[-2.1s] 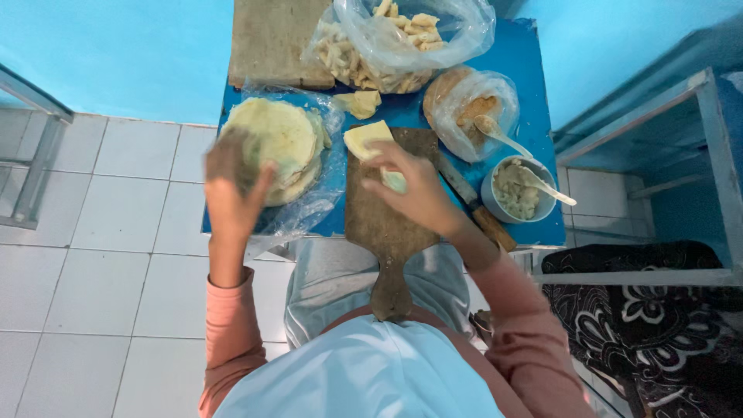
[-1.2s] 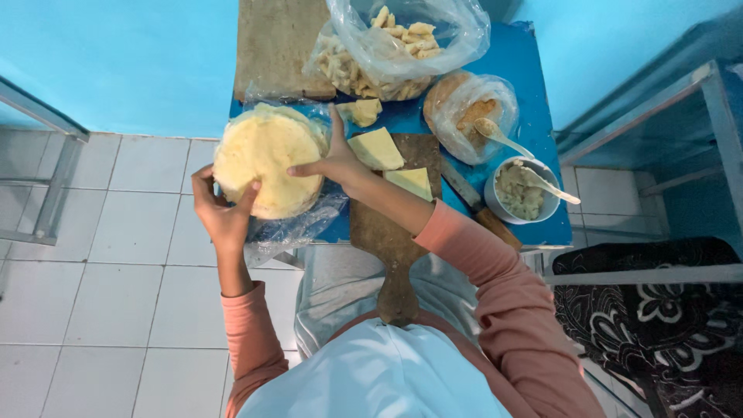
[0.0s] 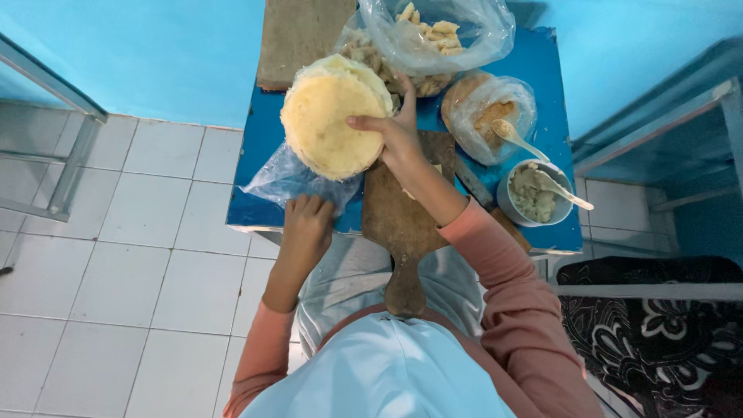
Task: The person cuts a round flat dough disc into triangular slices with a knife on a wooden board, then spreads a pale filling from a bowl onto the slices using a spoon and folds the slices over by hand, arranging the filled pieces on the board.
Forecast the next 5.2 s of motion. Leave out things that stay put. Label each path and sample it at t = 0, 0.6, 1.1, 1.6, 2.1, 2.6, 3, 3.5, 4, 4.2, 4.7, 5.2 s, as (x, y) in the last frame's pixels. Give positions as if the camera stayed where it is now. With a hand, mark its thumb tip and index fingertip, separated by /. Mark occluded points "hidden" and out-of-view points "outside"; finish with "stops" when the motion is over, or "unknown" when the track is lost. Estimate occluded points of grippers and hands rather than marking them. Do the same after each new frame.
stack of round dough sheets: (336, 118) (348, 108) (343, 103) (317, 134) (314, 123) stops
clear plastic sheet: (296, 180) (295, 188) (300, 196) (298, 208) (297, 206) (294, 203) (310, 128) (307, 136) (301, 137) stops
stack of dough wedges: (421, 180) (421, 180) (421, 180) (421, 180) (421, 180) (421, 180) (421, 180) (421, 180) (421, 180) (421, 180) (440, 169) (405, 196)
left hand: (328, 221)/(332, 211) (326, 253)/(321, 247) (255, 206)/(242, 208) (248, 223)/(244, 239) (246, 228)/(260, 237) (240, 212)/(253, 212) (300, 121)/(299, 88) (339, 137)/(333, 103) (341, 147)/(331, 102) (358, 176)/(346, 130) (379, 221)/(381, 208) (402, 219)/(393, 207)
right hand: (353, 124)/(395, 74) (380, 121)/(404, 87) (377, 103)/(377, 66) (333, 125)/(351, 99) (336, 113)/(363, 97) (323, 215)/(348, 131) (346, 110)/(347, 52) (378, 111)/(383, 66) (442, 188)/(448, 160) (423, 209)/(434, 172) (433, 189)/(445, 161) (406, 227)/(429, 197)

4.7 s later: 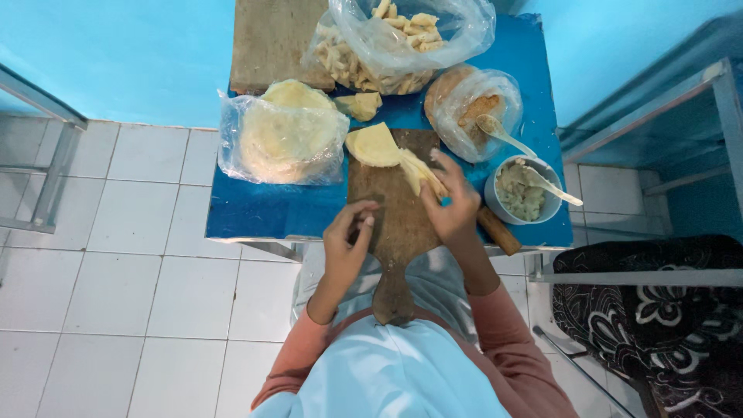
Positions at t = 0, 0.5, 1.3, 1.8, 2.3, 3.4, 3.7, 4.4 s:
stack of dough wedges: (421, 174) (388, 201) (443, 190) (414, 203) (411, 210) (374, 204) (395, 205) (373, 208)
left hand: (371, 218)/(372, 204) (394, 215)/(385, 203) (354, 152)/(333, 133) (399, 217)/(400, 205) (396, 225)/(395, 215) (360, 212)/(364, 209) (389, 223)/(390, 217) (349, 211)/(355, 211)
right hand: (424, 183)/(435, 154) (399, 222)/(420, 191) (454, 202)/(477, 180) (414, 226)/(439, 199) (414, 225)/(433, 194) (420, 199)/(419, 183) (399, 231)/(416, 196) (446, 206)/(456, 181)

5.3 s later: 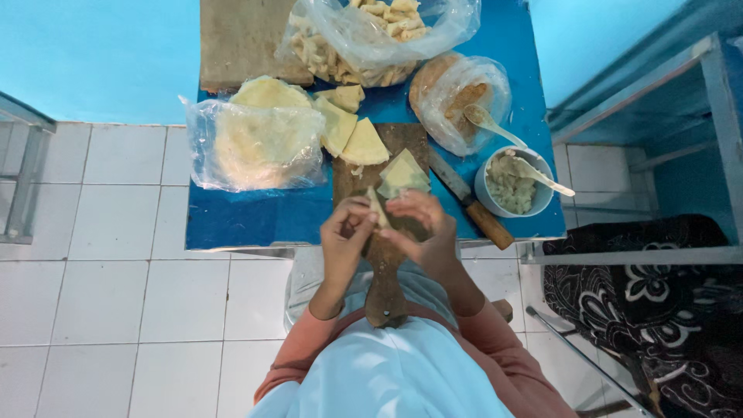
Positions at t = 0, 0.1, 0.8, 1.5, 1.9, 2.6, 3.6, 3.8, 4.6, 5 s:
stack of dough wedges: (376, 208) (382, 208) (384, 217) (345, 213) (379, 217) (343, 213) (392, 228) (397, 235) (337, 216) (343, 218)
thin triangular dough slice: hidden hidden hidden hidden hidden hidden hidden hidden (444, 194) (396, 224)
left hand: (371, 216)/(371, 213) (380, 219)/(379, 216) (381, 219)/(377, 211) (337, 211)/(337, 206) (375, 224)/(369, 219) (324, 206)/(329, 209) (397, 234)/(388, 226) (397, 235)/(390, 230) (315, 214)/(325, 210) (328, 216)/(325, 205)
right hand: (386, 227)/(404, 192) (386, 228)/(405, 193) (397, 224)/(405, 192) (403, 206)/(403, 196) (391, 234)/(409, 205) (419, 212)/(416, 204) (403, 235)/(415, 200) (405, 233)/(416, 196) (454, 207)/(465, 190) (413, 245)/(399, 234)

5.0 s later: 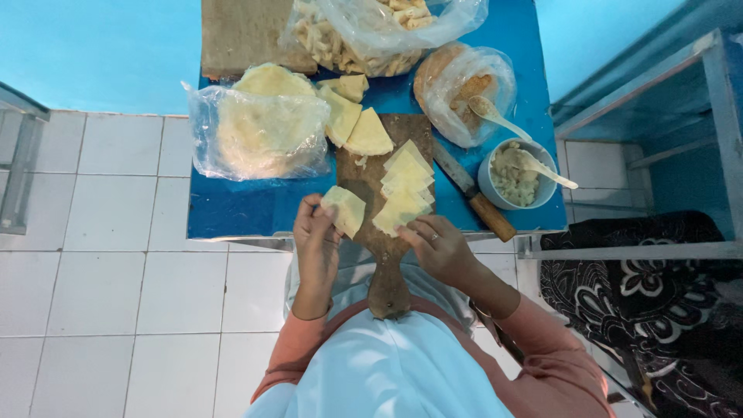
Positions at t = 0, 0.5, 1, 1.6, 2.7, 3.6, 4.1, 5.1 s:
stack of dough wedges: (344, 210) (399, 226) (400, 230) stops
left hand: (327, 209)/(324, 198) (391, 228)/(386, 223) (378, 238)/(374, 231) (383, 247)/(384, 237) (367, 246)/(368, 237) (372, 242)/(373, 233) (376, 239)/(374, 222) (390, 233)/(392, 219)
right hand: (412, 238)/(398, 228) (408, 238)/(420, 201) (413, 221)/(411, 196) (421, 241)/(400, 218) (507, 211)/(488, 194) (498, 191)/(493, 180) (491, 204)/(478, 196) (428, 216)/(408, 206)

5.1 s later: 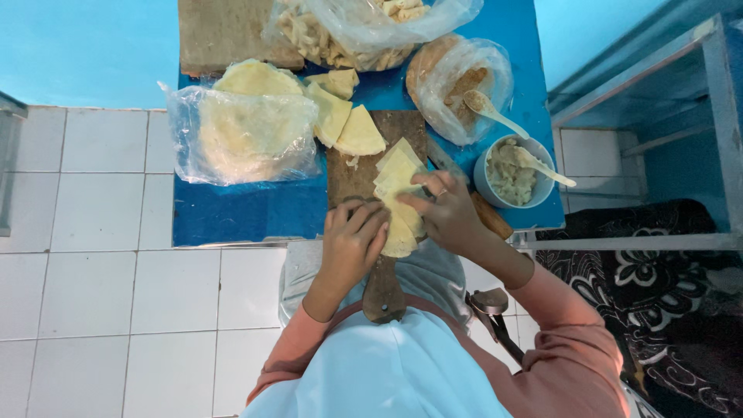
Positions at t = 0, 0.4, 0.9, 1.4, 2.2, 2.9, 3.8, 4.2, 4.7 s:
translucent plastic spoon: (490, 110) (490, 110) (490, 110) (490, 110) (490, 110) (490, 110) (488, 98) (488, 95) (470, 73)
left hand: (385, 227)/(386, 213) (385, 226)/(388, 211) (386, 224)/(388, 211) (388, 223)/(390, 210) (389, 220)/(391, 207) (392, 221)/(394, 206) (393, 218)/(394, 203) (386, 222)/(382, 205) (383, 230)/(367, 213)
right hand: (423, 209)/(403, 199) (424, 200)/(400, 181) (422, 199)/(401, 183) (436, 183)/(412, 165) (440, 173)/(419, 159) (429, 163)/(408, 141) (478, 125)/(475, 98) (499, 101)/(510, 60) (484, 55)/(489, 21)

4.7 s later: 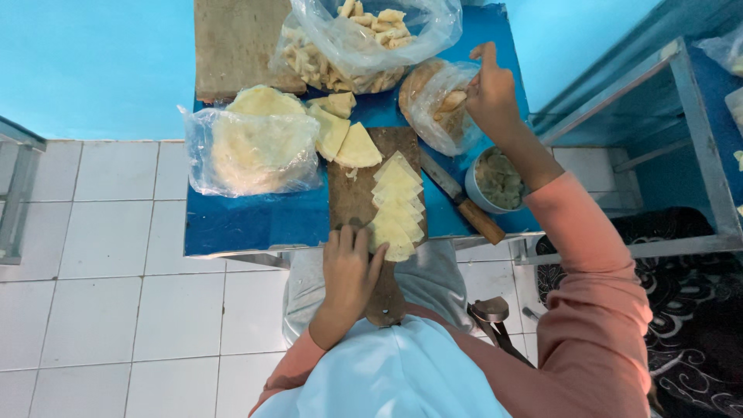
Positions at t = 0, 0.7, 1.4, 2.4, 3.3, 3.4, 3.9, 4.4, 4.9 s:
translucent plastic spoon: (460, 98) (471, 101) (406, 234) (407, 243) (464, 147) (486, 119) (455, 107) stops
left hand: (384, 248)/(369, 232) (373, 244)/(363, 230) (368, 252)/(374, 234) (369, 267)/(382, 247) (365, 256)/(362, 248) (367, 255)/(364, 247) (366, 260)/(367, 250) (370, 268)/(374, 257) (372, 265)/(370, 254)
right hand: (473, 82)/(475, 52) (498, 88)/(520, 64) (423, 227)/(437, 204) (423, 239)/(436, 223) (502, 151)/(523, 126) (515, 116)/(531, 94) (399, 261)/(419, 229) (390, 266)/(408, 239) (379, 264)/(395, 247)

